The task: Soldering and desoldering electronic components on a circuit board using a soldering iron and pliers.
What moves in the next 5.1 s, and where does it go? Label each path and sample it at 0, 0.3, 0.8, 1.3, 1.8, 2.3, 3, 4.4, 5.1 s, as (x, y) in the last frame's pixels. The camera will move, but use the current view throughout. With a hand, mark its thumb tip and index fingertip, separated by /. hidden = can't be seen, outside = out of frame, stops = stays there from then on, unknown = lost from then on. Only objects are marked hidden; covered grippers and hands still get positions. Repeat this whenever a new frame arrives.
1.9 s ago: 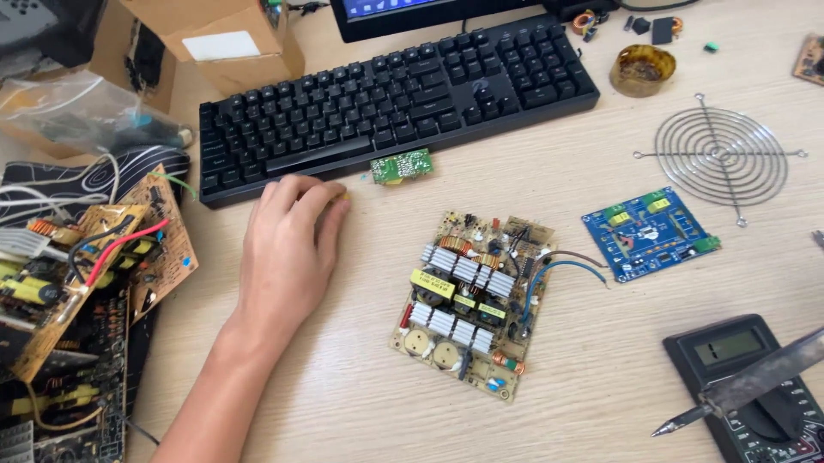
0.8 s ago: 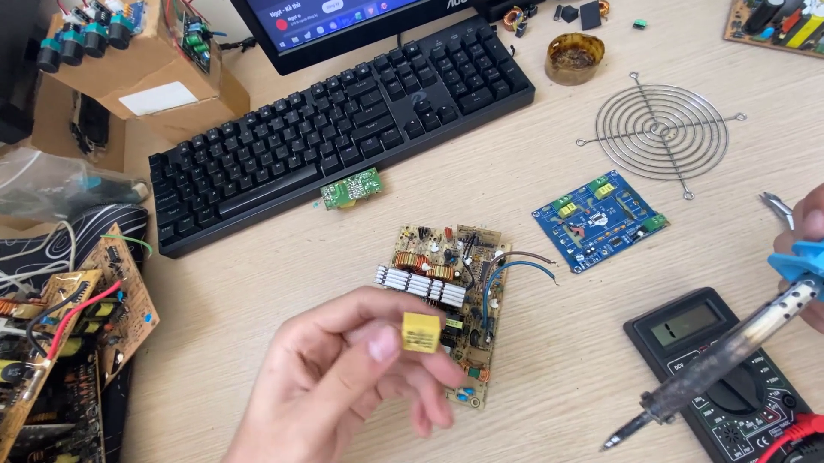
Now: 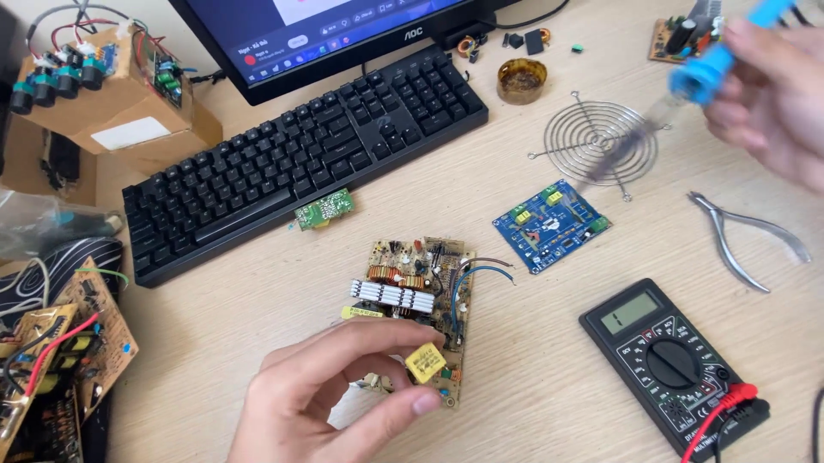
blue-handled soldering iron: (689, 87) (608, 66) (594, 75) (614, 75) (593, 75) stops
yellow box capacitor: (425, 363) (437, 406) (432, 393) (433, 393) (426, 370) (441, 379) (454, 391) (473, 418) (463, 396)
left hand: (434, 393)/(430, 334) (457, 438)/(436, 391) (449, 426)/(442, 376) (444, 423)/(439, 378) (434, 396)/(434, 355) (448, 388)/(436, 356) (443, 370)/(454, 357) (507, 388)/(464, 404) (483, 420)/(479, 368)
right hand: (727, 24)/(711, 66) (608, 20)/(622, 56) (592, 38)/(617, 74) (612, 40)/(632, 73) (613, 15)/(651, 43) (474, 399)/(457, 352) (479, 396)/(466, 363) (487, 433)/(480, 386) (477, 419)/(480, 382)

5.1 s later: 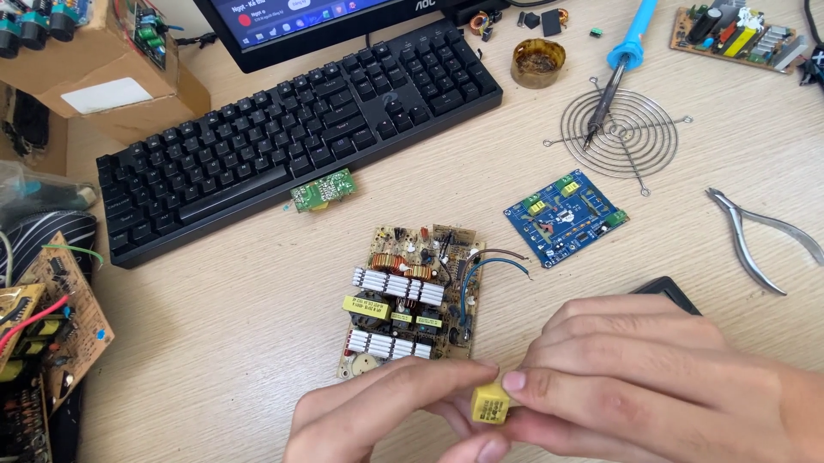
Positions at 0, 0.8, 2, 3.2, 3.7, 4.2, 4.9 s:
yellow box capacitor: (489, 404) (483, 403) (478, 369) (504, 188) (475, 172) stops
small circuit board with yellow transformer: (323, 190) (323, 190) (323, 190) (323, 190) (323, 190) (340, 199) (469, 243)
left hand: (510, 430)/(504, 373) (487, 375)/(490, 376) (457, 370)/(465, 321) (343, 280)/(341, 297) (314, 246)/(298, 217) (334, 222)/(318, 199) (419, 256)/(431, 292)
right hand: (499, 427)/(505, 388) (478, 418)/(493, 389) (498, 386)/(485, 350) (508, 208)/(509, 182) (512, 189)/(518, 157) (618, 104)/(618, 91) (507, 286)/(497, 188)

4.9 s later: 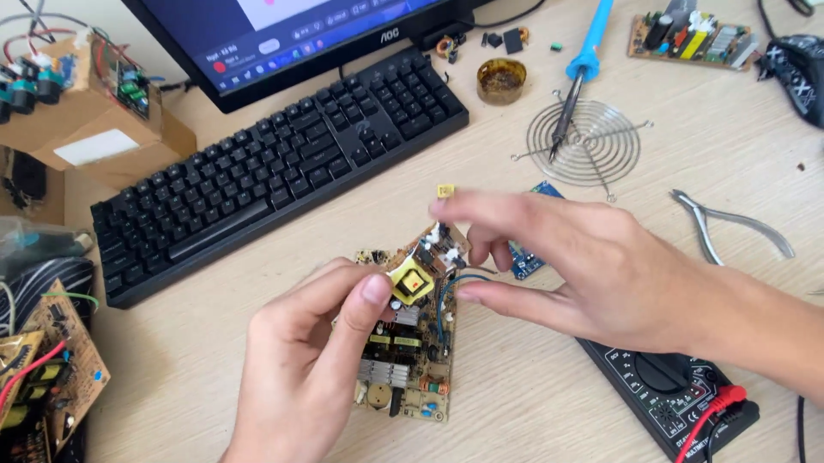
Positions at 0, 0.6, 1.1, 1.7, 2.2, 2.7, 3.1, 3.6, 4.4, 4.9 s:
small circuit board with yellow transformer: (425, 266) (433, 298) (434, 294) (443, 295) (447, 308) (456, 307) (454, 313) (462, 333) (457, 341) (452, 329)
left hand: (381, 282)/(400, 314) (388, 302)/(406, 315) (379, 320)/(397, 288) (377, 323)/(389, 277) (398, 326)/(405, 332) (401, 325)/(418, 343) (405, 327)/(426, 322) (420, 338)/(430, 335) (407, 333)/(421, 334) (412, 326)/(405, 309)
right hand: (468, 303)/(445, 214) (483, 316)/(444, 255) (492, 305)/(458, 252) (495, 297)/(470, 250) (499, 306)/(477, 266) (501, 304)/(489, 269) (484, 332)/(461, 262) (479, 365)/(451, 302) (470, 370)/(442, 300) (470, 351)/(441, 293)

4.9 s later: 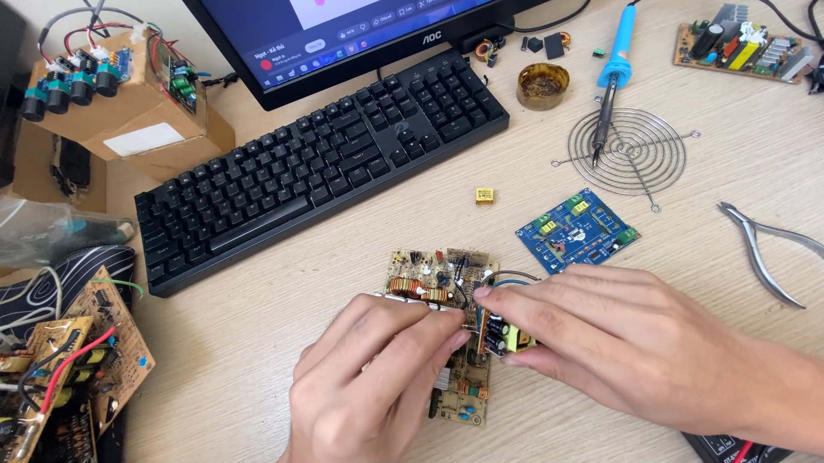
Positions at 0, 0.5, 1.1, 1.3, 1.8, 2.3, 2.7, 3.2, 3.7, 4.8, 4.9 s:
blue-handled soldering iron: (614, 76) (614, 76) (614, 76) (614, 76) (614, 76) (614, 76) (617, 81) (617, 79) (742, 2) (737, 181) (735, 182)
small circuit board with yellow transformer: (503, 337) (507, 336) (522, 436) (502, 456) (506, 350) (329, 275) (333, 269) stops
large power supply board with heatsinks: (438, 289) (438, 289) (438, 289) (438, 289) (438, 289) (438, 289) (438, 289) (446, 323) (448, 308) (466, 271) (465, 269)
left hand: (465, 332)/(459, 315) (470, 338)/(459, 315) (474, 348)/(463, 286) (495, 389)/(507, 296) (470, 350)/(467, 319) (289, 267)/(304, 280) (324, 293)/(320, 285) (415, 364)/(377, 334) (414, 339)/(378, 372) (485, 364)/(481, 324) (486, 357)/(490, 329)
right hand: (514, 359)/(490, 300) (513, 360)/(491, 297) (543, 428)/(491, 374) (527, 448)/(467, 414) (513, 361)/(484, 303) (689, 53)/(687, 35) (624, 23)/(636, 47) (592, 53)/(624, 63) outside outside/(759, 163) outside/(755, 162)

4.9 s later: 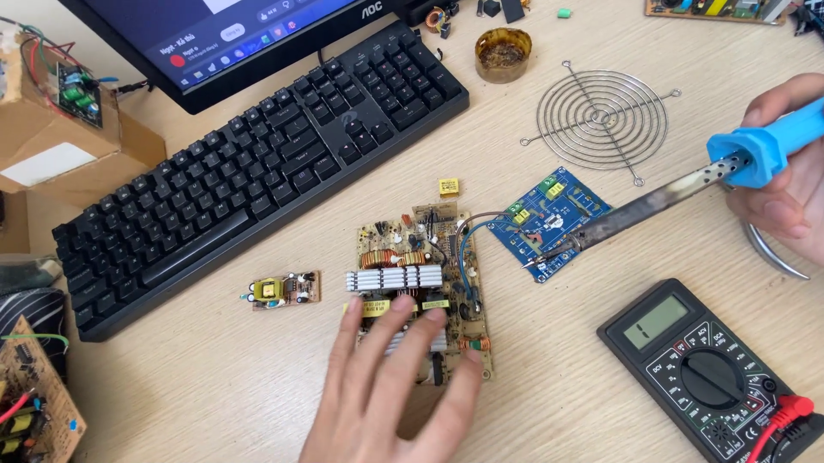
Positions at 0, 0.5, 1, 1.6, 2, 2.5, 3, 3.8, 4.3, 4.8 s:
blue-handled soldering iron: (739, 161) (747, 171) (771, 172) (775, 171) (791, 168) (787, 161) outside hidden hidden hidden
silver pliers: (772, 255) (772, 255) (772, 255) (772, 255) (772, 255) (772, 255) (772, 255) (772, 255) outside (489, 420)
left hand: (465, 378)/(466, 349) (475, 375)/(477, 383) (469, 369)/(474, 364) (475, 366)/(477, 361) (474, 368)/(476, 364) (473, 369)/(473, 370) (468, 373)/(472, 365) (635, 322)/(603, 326) (746, 231)/(752, 221) (438, 406)/(456, 390)
right hand: outside/(746, 123) outside/(754, 126) outside/(760, 123) outside/(758, 120) outside/(763, 117) outside/(767, 117) outside/(796, 99) unknown

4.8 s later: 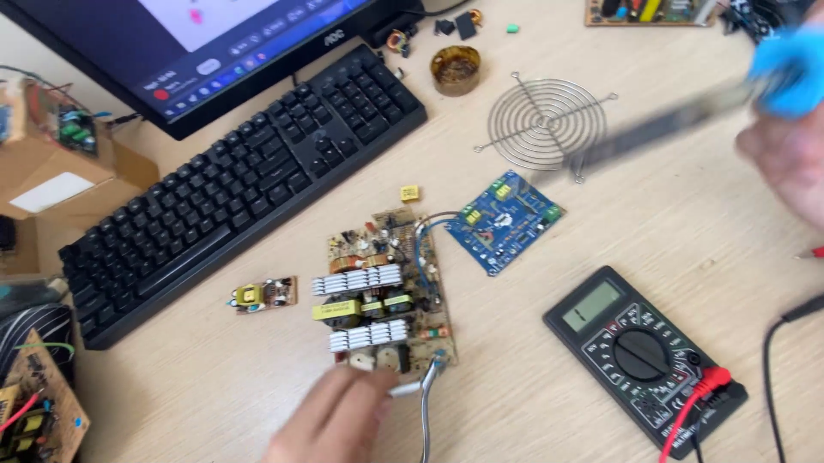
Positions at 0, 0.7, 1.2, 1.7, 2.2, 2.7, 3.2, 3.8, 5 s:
blue-handled soldering iron: hidden (601, 230) (639, 200) (729, 178) (657, 225) (647, 229) (736, 223) (674, 221) (625, 216)
large power supply board with heatsinks: (384, 296) (384, 296) (378, 294) (397, 317) (485, 417) (495, 412) (490, 418) (499, 407) (554, 403)
silver pliers: (420, 396) (409, 425) (405, 434) (405, 434) hidden hidden hidden hidden hidden
left hand: (388, 390)/(406, 376) (429, 438)/(389, 402) (399, 344)/(389, 315) (316, 329)/(334, 301) (410, 374)/(443, 377) (416, 387)/(452, 371) (413, 376)/(435, 367) (419, 375)/(442, 360) (323, 460)/(317, 462)

